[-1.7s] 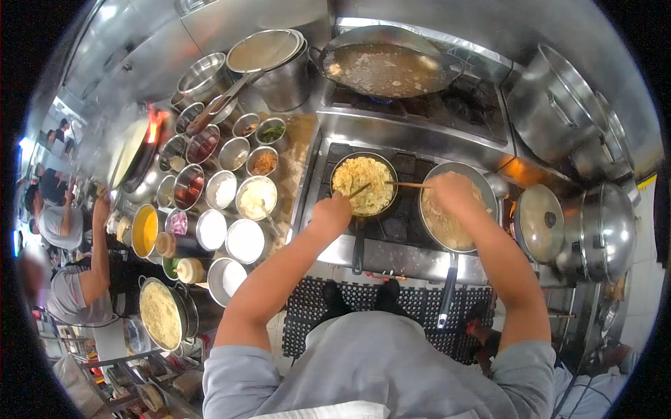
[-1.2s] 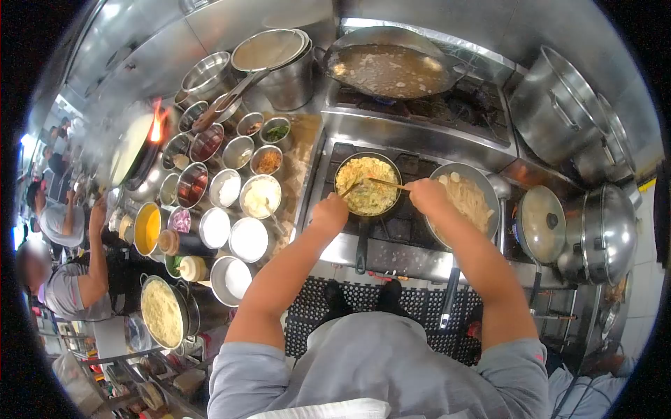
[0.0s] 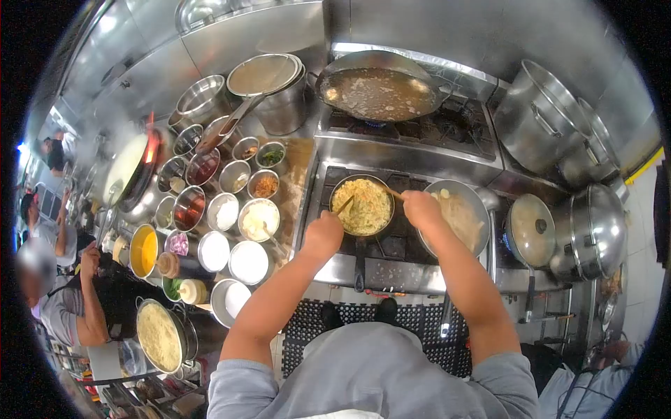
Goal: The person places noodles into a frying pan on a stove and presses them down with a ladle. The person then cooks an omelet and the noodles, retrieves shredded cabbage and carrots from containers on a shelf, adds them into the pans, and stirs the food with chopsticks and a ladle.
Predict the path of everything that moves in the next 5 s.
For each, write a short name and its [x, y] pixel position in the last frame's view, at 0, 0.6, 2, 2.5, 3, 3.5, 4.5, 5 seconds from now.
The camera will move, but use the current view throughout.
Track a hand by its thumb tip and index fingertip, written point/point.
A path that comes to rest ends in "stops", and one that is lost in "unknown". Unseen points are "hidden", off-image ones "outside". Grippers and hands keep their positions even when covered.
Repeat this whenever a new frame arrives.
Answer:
long wooden chopstick: [344, 205] [333, 219] [382, 308] [305, 332] [265, 355] [246, 346] [261, 344] [262, 347]
long wooden chopstick: [397, 195] [374, 224] [363, 333] [314, 331] [268, 356] [249, 346] [264, 345] [265, 348]
long steel ladle: [493, 243] [493, 243] [513, 267] [522, 259] [402, 170] [371, 162] [383, 276] [381, 268]
left hand: [334, 226]/[332, 219] [321, 236]/[319, 232] [381, 342]/[382, 330] [328, 370]/[325, 354] [260, 379]/[257, 365] [243, 373]/[241, 360] [252, 371]/[252, 358] [255, 374]/[254, 362]
right hand: [406, 202]/[401, 201] [396, 232]/[392, 230] [488, 310]/[500, 306] [502, 309]/[501, 307] [415, 210]/[415, 209] [386, 187]/[390, 192] [425, 310]/[418, 301] [405, 291]/[407, 289]

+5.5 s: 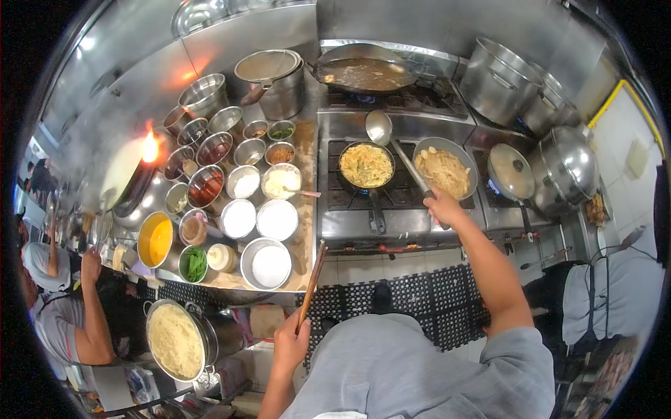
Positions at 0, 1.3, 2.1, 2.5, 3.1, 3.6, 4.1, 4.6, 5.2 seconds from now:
long wooden chopstick: [310, 289] [396, 277] [456, 237] [460, 212] [377, 306] [374, 307] [378, 303] stops
long wooden chopstick: [313, 289] [398, 277] [466, 236] [482, 175] [463, 162] [468, 158] [463, 153] [454, 162] [465, 157]
long steel ladle: [407, 164] [496, 194] [504, 181] stops
left hand: [307, 320]/[303, 309] [398, 306]/[390, 294] [463, 249]/[467, 255] [465, 221]/[465, 219] [386, 310]/[388, 309] [383, 309]/[385, 310] [386, 318]/[386, 312] stops
right hand: [427, 199]/[428, 189] [500, 225]/[506, 215] [471, 256]/[465, 244] [480, 182]/[481, 179] [464, 154]/[464, 158] [468, 150]/[469, 158] [461, 149]/[462, 154] [456, 152]/[459, 159] [461, 150]/[460, 160]

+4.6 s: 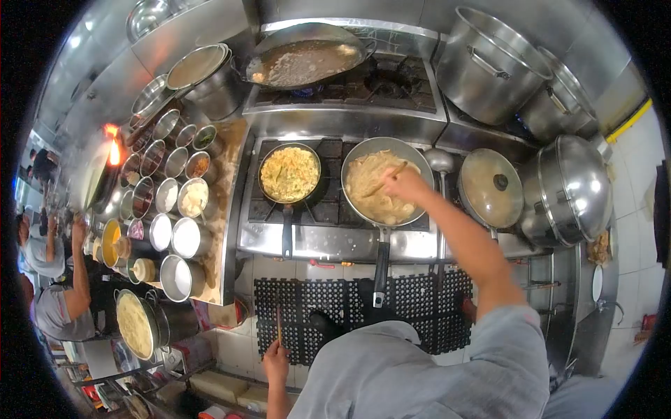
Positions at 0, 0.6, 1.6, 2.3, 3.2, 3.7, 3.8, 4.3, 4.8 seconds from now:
long wooden chopstick: [386, 180] [403, 175] [421, 191] [394, 174] [392, 186] [391, 193] [391, 195] [411, 158] [413, 186]
right hand: [389, 167]/[396, 175] [394, 166]/[398, 177] [423, 182]/[426, 188] [399, 161]/[399, 169] [407, 146]/[402, 148] [395, 187]/[399, 187] [401, 186]/[406, 188] [404, 148]/[408, 158] [417, 166]/[418, 173]

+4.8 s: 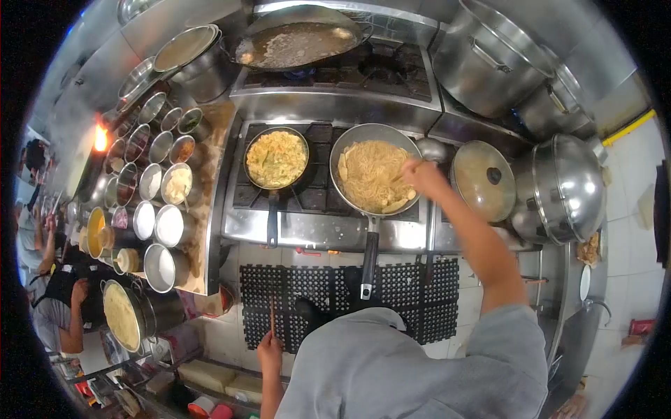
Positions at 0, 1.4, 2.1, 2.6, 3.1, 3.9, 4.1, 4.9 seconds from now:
long wooden chopstick: [273, 319] [274, 318] [273, 320] [289, 315] [322, 261] [321, 261] [320, 261] [263, 382]
long wooden chopstick: [405, 175] [400, 171] [373, 177] [404, 169] [400, 177] [384, 176] stops
left hand: [273, 336]/[276, 331] [272, 335]/[273, 329] [270, 335]/[271, 328] [296, 312]/[299, 315] [323, 249]/[335, 249] [328, 249]/[334, 248] [327, 250]/[333, 250] [266, 373]/[273, 376]
right hand: [409, 155]/[411, 162] [398, 162]/[397, 170] [381, 164]/[383, 168] [401, 168]/[405, 165] [407, 161]/[412, 162] [394, 158]/[398, 159] [393, 156]/[398, 158] [383, 166]/[384, 169]

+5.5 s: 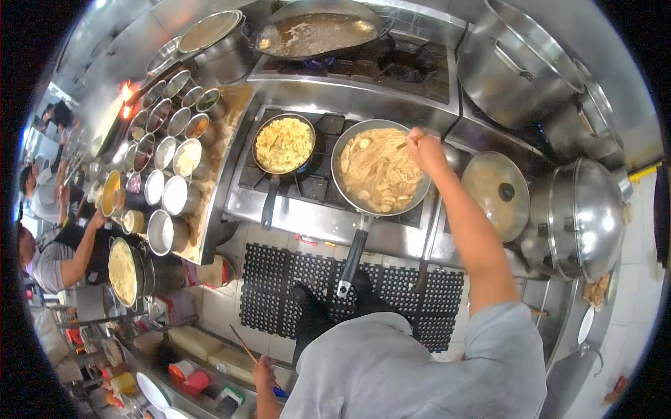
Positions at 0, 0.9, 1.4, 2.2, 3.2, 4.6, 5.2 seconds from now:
long wooden chopstick: [252, 356] [237, 392] [229, 413] outside stops
long wooden chopstick: [410, 141] [296, 275] [224, 409] outside stops
left hand: [264, 354]/[268, 357] [246, 396]/[243, 386] outside outside outside unknown
right hand: [406, 137]/[410, 150] [280, 321]/[273, 311] outside outside unknown

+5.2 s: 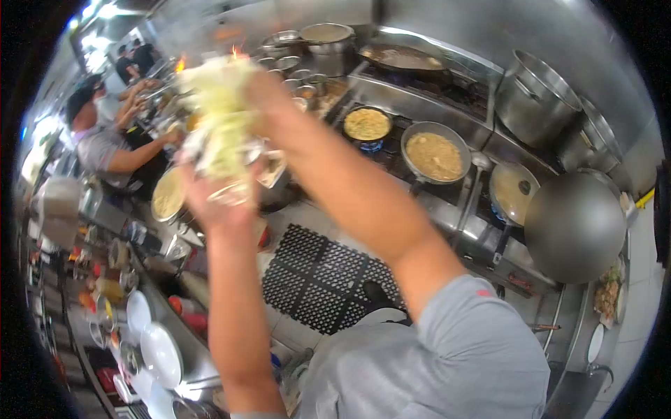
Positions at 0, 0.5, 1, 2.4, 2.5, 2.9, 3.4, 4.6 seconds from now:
handful of shredded cabbage: [222, 120] [434, 151] hidden hidden hidden [430, 153] stops
handful of shredded carrots: hidden hidden hidden hidden hidden [78, 199] [440, 116] [415, 125]
left hand: [182, 150]/[215, 118] [408, 98]/[411, 112] [243, 309]/[252, 307] [179, 391]/[177, 387] [177, 384]/[174, 379] [207, 331]/[206, 324] [292, 251]/[290, 239] [302, 211]/[303, 205]
right hand: [219, 70]/[206, 76] [441, 132]/[446, 130] [385, 90]/[385, 85] unknown

